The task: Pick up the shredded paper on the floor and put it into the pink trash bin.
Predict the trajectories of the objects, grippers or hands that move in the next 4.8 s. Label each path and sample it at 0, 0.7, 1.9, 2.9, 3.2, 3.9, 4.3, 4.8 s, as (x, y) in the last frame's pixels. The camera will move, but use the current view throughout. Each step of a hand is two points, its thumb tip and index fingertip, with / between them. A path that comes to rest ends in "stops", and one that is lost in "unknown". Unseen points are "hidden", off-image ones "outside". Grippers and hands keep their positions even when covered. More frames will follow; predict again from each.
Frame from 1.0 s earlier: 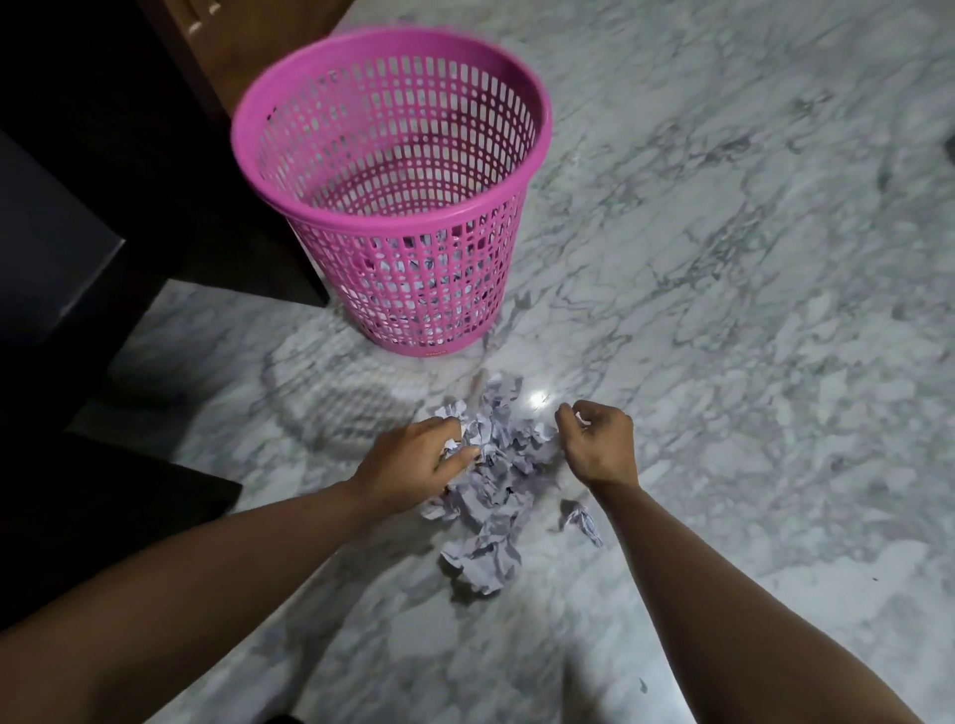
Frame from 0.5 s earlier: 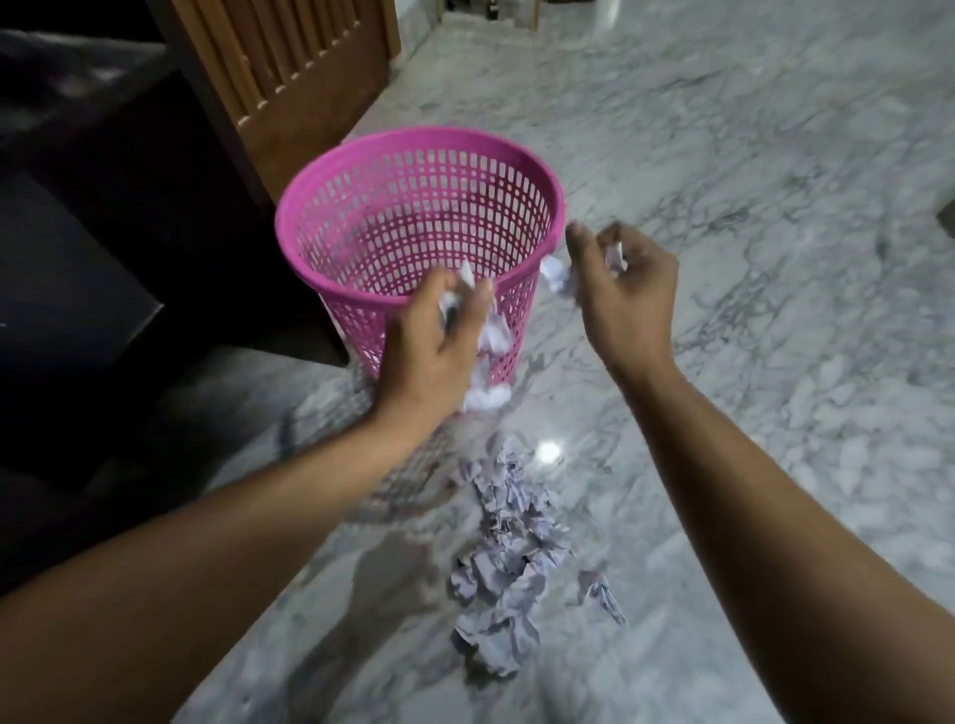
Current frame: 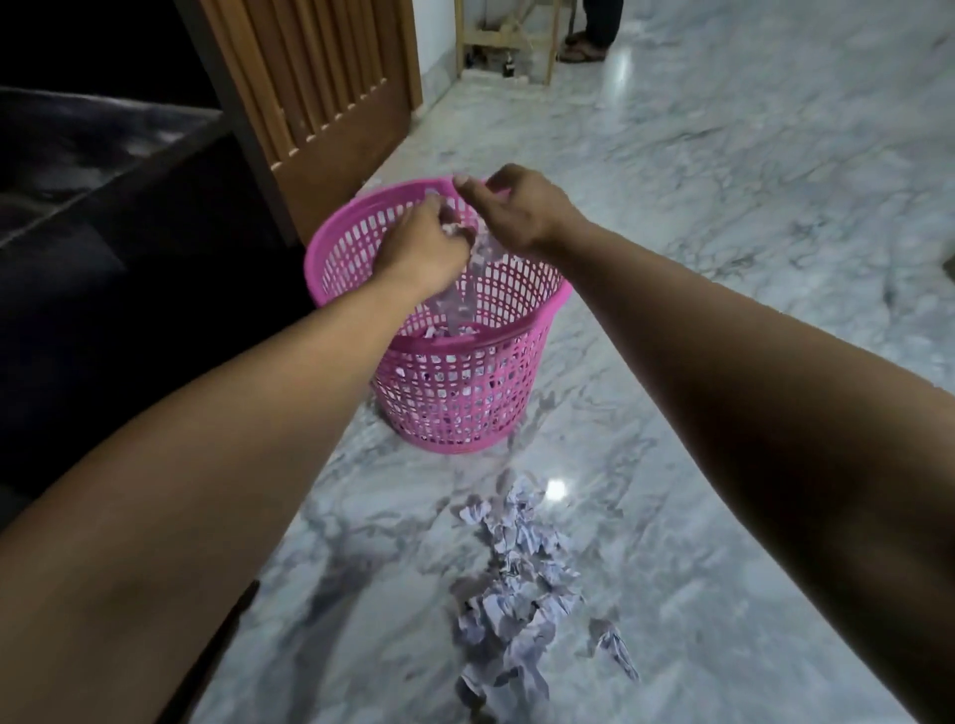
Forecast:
crumpled white paper scraps: (504, 645) (504, 645) (508, 563) hidden hidden hidden hidden hidden
crumpled white paper scraps: (615, 649) hidden (601, 553) hidden hidden hidden hidden hidden
crumpled white paper scraps: (525, 545) (525, 545) (525, 545) (525, 545) (525, 545) (529, 566) (567, 530) (601, 546)
crumpled white paper scraps: hidden hidden hidden (479, 517) (477, 522) (471, 533) (468, 539) (490, 529)
left hand: (463, 229)/(455, 227) (537, 625)/(535, 521) (472, 571)/(476, 557) (445, 276)/(442, 240) (507, 502)/(515, 458) (470, 569)/(471, 559) (466, 543)/(462, 546) (487, 534)/(499, 535)
right hand: (458, 174)/(487, 191) (570, 631)/(597, 547) (601, 550)/(602, 550) (511, 230)/(498, 202) (608, 419)/(598, 404) (537, 551)/(534, 544) (581, 522)/(569, 533) (608, 502)/(616, 547)

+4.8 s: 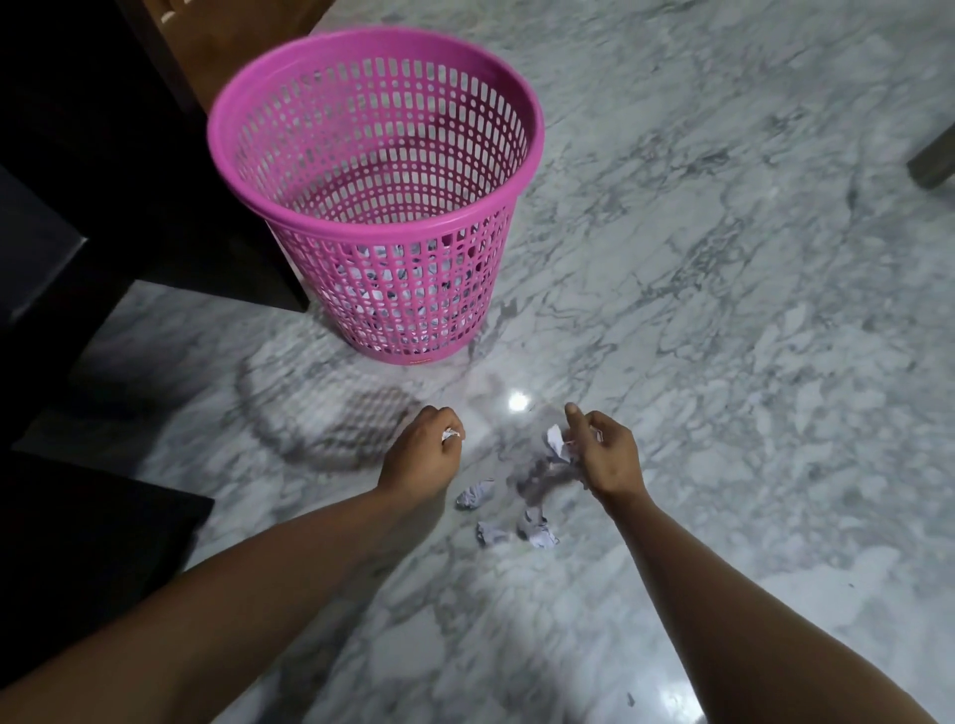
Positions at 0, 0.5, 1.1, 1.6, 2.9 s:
crumpled white paper scraps: (560, 445) (510, 481) (510, 481) (516, 475) (521, 460)
crumpled white paper scraps: (449, 434) (469, 457) (478, 499) (478, 503) hidden
left hand: (448, 441)/(459, 441) (460, 467)/(467, 459) (474, 508)/(467, 496) (478, 510)/(468, 506) (462, 511)/(475, 483)
right hand: (568, 404)/(574, 446) (560, 477)/(594, 505) (565, 503)/(557, 488) (507, 458)/(539, 457) (516, 471)/(536, 477)

